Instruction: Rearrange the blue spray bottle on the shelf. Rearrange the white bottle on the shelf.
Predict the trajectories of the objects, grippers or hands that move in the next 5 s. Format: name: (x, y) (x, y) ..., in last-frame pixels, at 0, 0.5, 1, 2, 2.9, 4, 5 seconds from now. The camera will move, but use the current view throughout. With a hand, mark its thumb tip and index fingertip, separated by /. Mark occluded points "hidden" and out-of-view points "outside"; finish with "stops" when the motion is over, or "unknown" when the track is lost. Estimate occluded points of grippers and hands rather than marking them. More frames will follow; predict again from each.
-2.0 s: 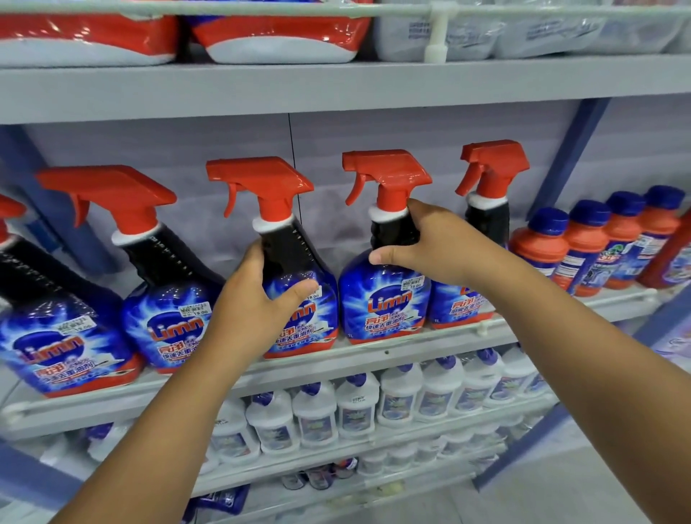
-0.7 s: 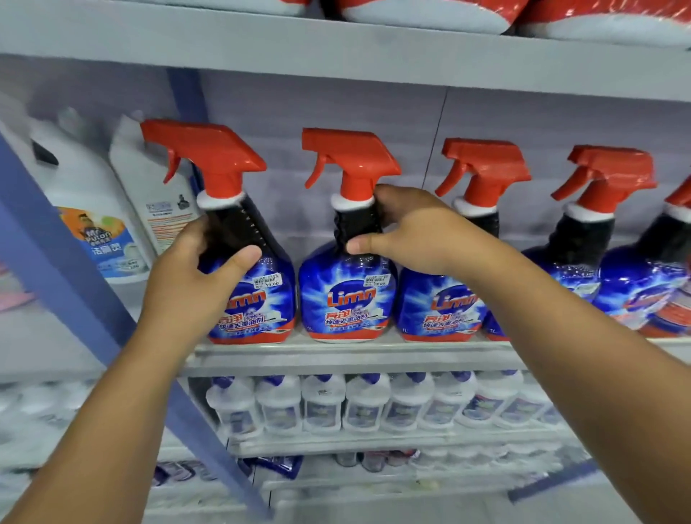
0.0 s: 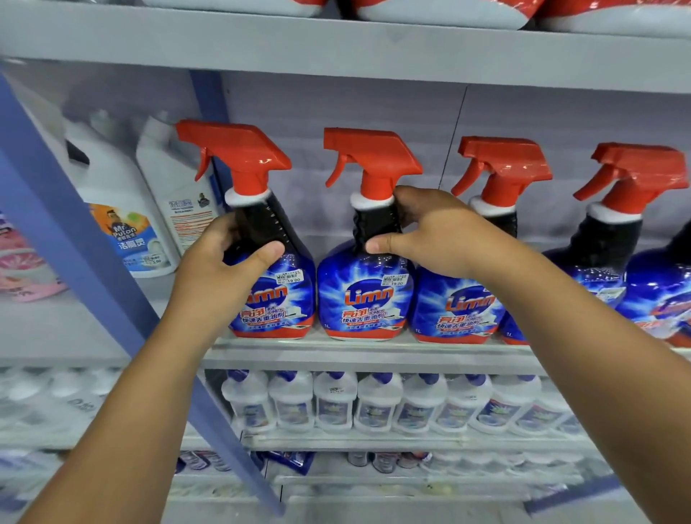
blue spray bottle with red trigger: (367, 270) (366, 271) (366, 272) (299, 294) (299, 294) hidden hidden
white angled-neck cleaner bottle: (121, 211) (121, 211) (121, 211) (121, 211) (114, 208) outside outside
white angled-neck cleaner bottle: (181, 189) (181, 189) (181, 189) (181, 189) (181, 189) (167, 196) outside
left hand: (275, 242)/(261, 217) (277, 244)/(263, 219) (228, 276)/(202, 239) outside outside outside outside
right hand: (367, 243)/(378, 219) (366, 242)/(372, 216) (365, 271)/(388, 230) (10, 341)/(4, 308) (75, 220)/(155, 191) (115, 162)/(168, 150) outside

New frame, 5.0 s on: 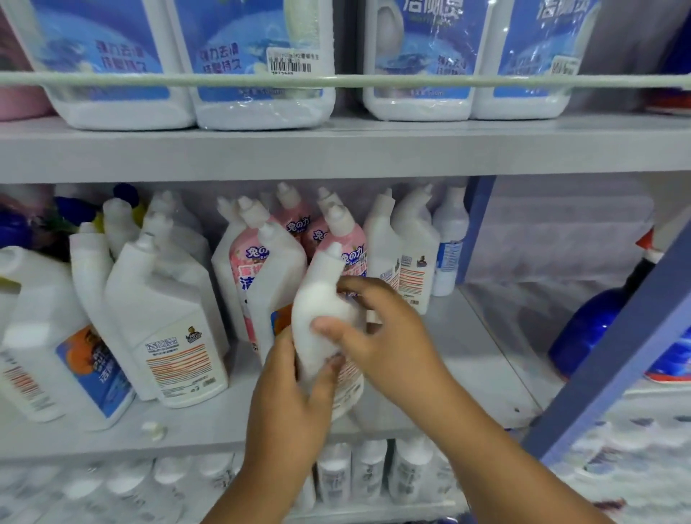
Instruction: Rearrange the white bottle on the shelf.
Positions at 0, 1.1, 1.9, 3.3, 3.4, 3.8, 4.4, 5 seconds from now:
white angled-neck cleaner bottle: (327, 335) (289, 317) (289, 320) (288, 324) (288, 324) (288, 324) hidden hidden
white angled-neck cleaner bottle: (415, 251) (372, 307) (371, 313) (371, 313) (371, 313) (371, 313) hidden hidden
round white bottle with blue label: (449, 243) (449, 243) (442, 249) (242, 409) (208, 437) (128, 444) hidden hidden
round white bottle with blue label: hidden (413, 239) (413, 239) (414, 250) (423, 255) (422, 382) hidden hidden
left hand: (336, 361)/(317, 326) (303, 343)/(279, 339) (302, 340)/(282, 323) unknown
right hand: (308, 321)/(327, 293) (372, 322)/(377, 281) (430, 226)/(457, 213) (403, 230)/(428, 219) (407, 243)/(435, 226) (398, 364)/(425, 306) unknown

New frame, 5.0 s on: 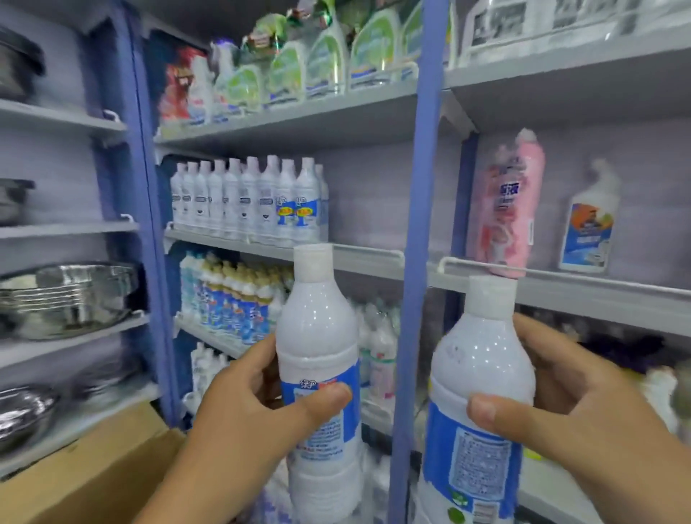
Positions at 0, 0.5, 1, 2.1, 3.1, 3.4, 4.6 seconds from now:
round white bottle with blue label: (320, 384) (272, 271) (288, 195) (331, 209) (321, 211) stops
round white bottle with blue label: (477, 416) (337, 280) (344, 208) (363, 212) (351, 213) (347, 212) (344, 212)
left hand: (344, 407)/(329, 349) (291, 275)/(286, 258) (301, 191)/(306, 189) (350, 201)/(341, 198) (338, 162)/(337, 170) (338, 164)/(340, 167) (340, 169)/(337, 171)
right hand: (506, 497)/(469, 318) (335, 267)/(343, 225) (341, 179)/(348, 166) (359, 185)/(371, 179) (351, 163)/(356, 164) (342, 168)/(360, 170) (345, 168)/(357, 167)

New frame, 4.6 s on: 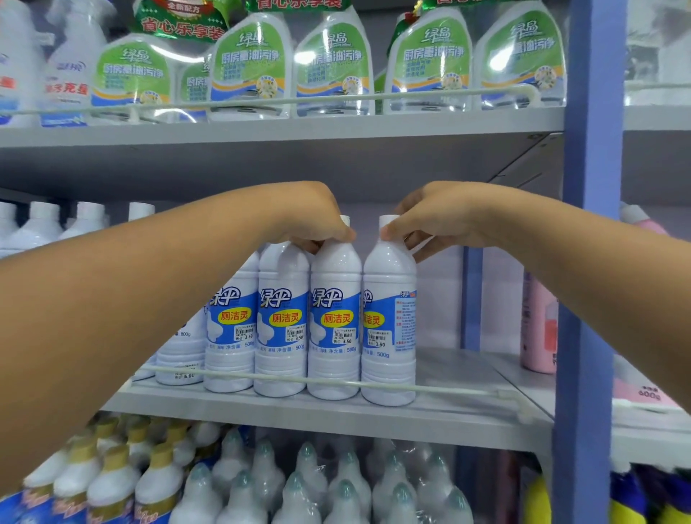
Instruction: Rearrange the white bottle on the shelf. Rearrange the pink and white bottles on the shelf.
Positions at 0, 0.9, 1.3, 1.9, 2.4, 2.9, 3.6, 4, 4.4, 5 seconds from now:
round white bottle with blue label: (389, 316) (387, 315) (389, 315) (386, 314) (387, 329) hidden hidden hidden hidden hidden
left hand: (357, 235)/(341, 238) (358, 237)/(332, 240) (358, 238)/(331, 240) (354, 236)/(324, 198) outside/(374, 436) outside outside outside outside outside
right hand: (378, 234)/(389, 234) (377, 233)/(385, 233) (375, 231)/(389, 232) (377, 235)/(386, 242) (525, 496)/(527, 442) unknown

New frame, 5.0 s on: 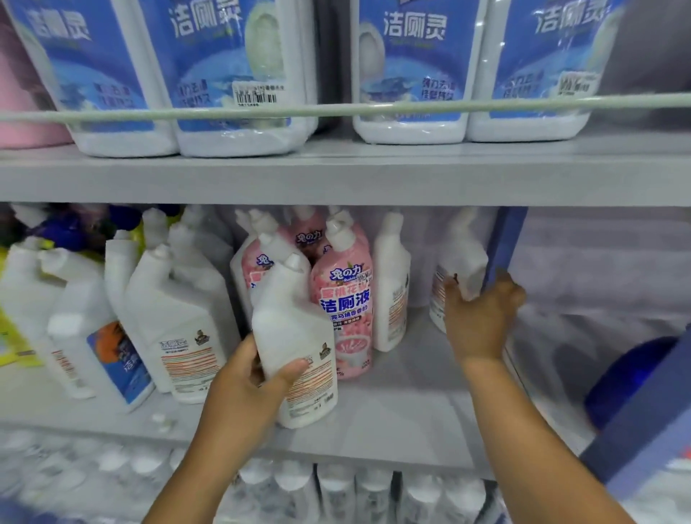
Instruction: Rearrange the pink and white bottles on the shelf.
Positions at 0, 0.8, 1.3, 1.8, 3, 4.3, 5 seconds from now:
white angled-neck cleaner bottle: (270, 257) (286, 308) (281, 314) (388, 330) (408, 289) stops
white angled-neck cleaner bottle: (296, 344) (445, 299) (380, 272) stops
white angled-neck cleaner bottle: (459, 270) (368, 252) (368, 252) (368, 252) (368, 252) hidden hidden
pink cleaner bottle: (343, 303) (343, 303) (332, 307) (495, 320) (526, 255) stops
pink cleaner bottle: (257, 265) (257, 265) (257, 265) (257, 265) (276, 295) (371, 261) (371, 261)
pink cleaner bottle: (324, 242) (324, 242) (324, 242) (324, 242) (331, 296) (411, 297) (411, 297)
pink cleaner bottle: (308, 232) (308, 232) (308, 232) (308, 232) (308, 232) (298, 266) (366, 326)
white angled-neck cleaner bottle: (242, 254) (242, 254) (242, 254) (242, 254) (242, 254) (260, 246) (311, 302)
left hand: (303, 363)/(292, 337) (286, 312)/(262, 276) (285, 317)/(266, 289) (387, 337)/(370, 308) (291, 301)/(269, 270) (274, 275)/(249, 242) (321, 308)/(314, 284)
right hand: (447, 281)/(474, 274) (464, 294)/(489, 281) (310, 335)/(336, 298) (451, 339)/(486, 326) (327, 279)/(347, 235) (282, 239)/(315, 220) (354, 345)/(428, 280)

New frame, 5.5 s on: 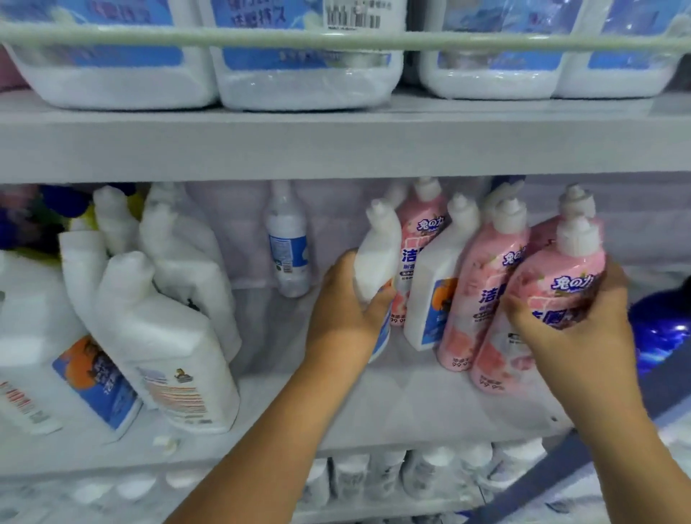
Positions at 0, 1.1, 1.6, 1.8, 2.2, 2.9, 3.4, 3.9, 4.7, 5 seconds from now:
pink cleaner bottle: (537, 311) (511, 325) stops
white angled-neck cleaner bottle: (376, 276) (356, 277) stops
round white bottle with blue label: (288, 240) (272, 269) (431, 340) stops
white angled-neck cleaner bottle: (171, 346) (155, 345) (257, 300) (303, 259) stops
white angled-neck cleaner bottle: (194, 276) (194, 276) (194, 276) (194, 276) (194, 276) (201, 287) (261, 246) (218, 240) stops
white angled-neck cleaner bottle: (70, 351) (70, 351) (70, 351) (70, 351) (70, 351) (73, 343) (90, 350) (89, 354) (96, 353) (171, 323)
round white bottle with blue label: hidden hidden hidden hidden hidden hidden hidden hidden (190, 238) (242, 290)
left hand: (391, 287)/(366, 258) (175, 342)/(117, 276) (275, 292)/(239, 267) (317, 251)/(291, 232) (277, 295)/(263, 269) (86, 362)/(27, 346) (84, 372)/(42, 341) (82, 379)/(42, 347) (92, 386)/(52, 358) (164, 347)/(132, 312)
right hand: (509, 300)/(567, 261) (253, 280)/(275, 246) (405, 346)/(441, 299) (411, 348)/(445, 298) (410, 368)/(464, 327) (204, 293)/(233, 279) (264, 251)/(292, 253) (160, 259)/(187, 244) (186, 201)/(190, 209) (241, 238)/(250, 249)

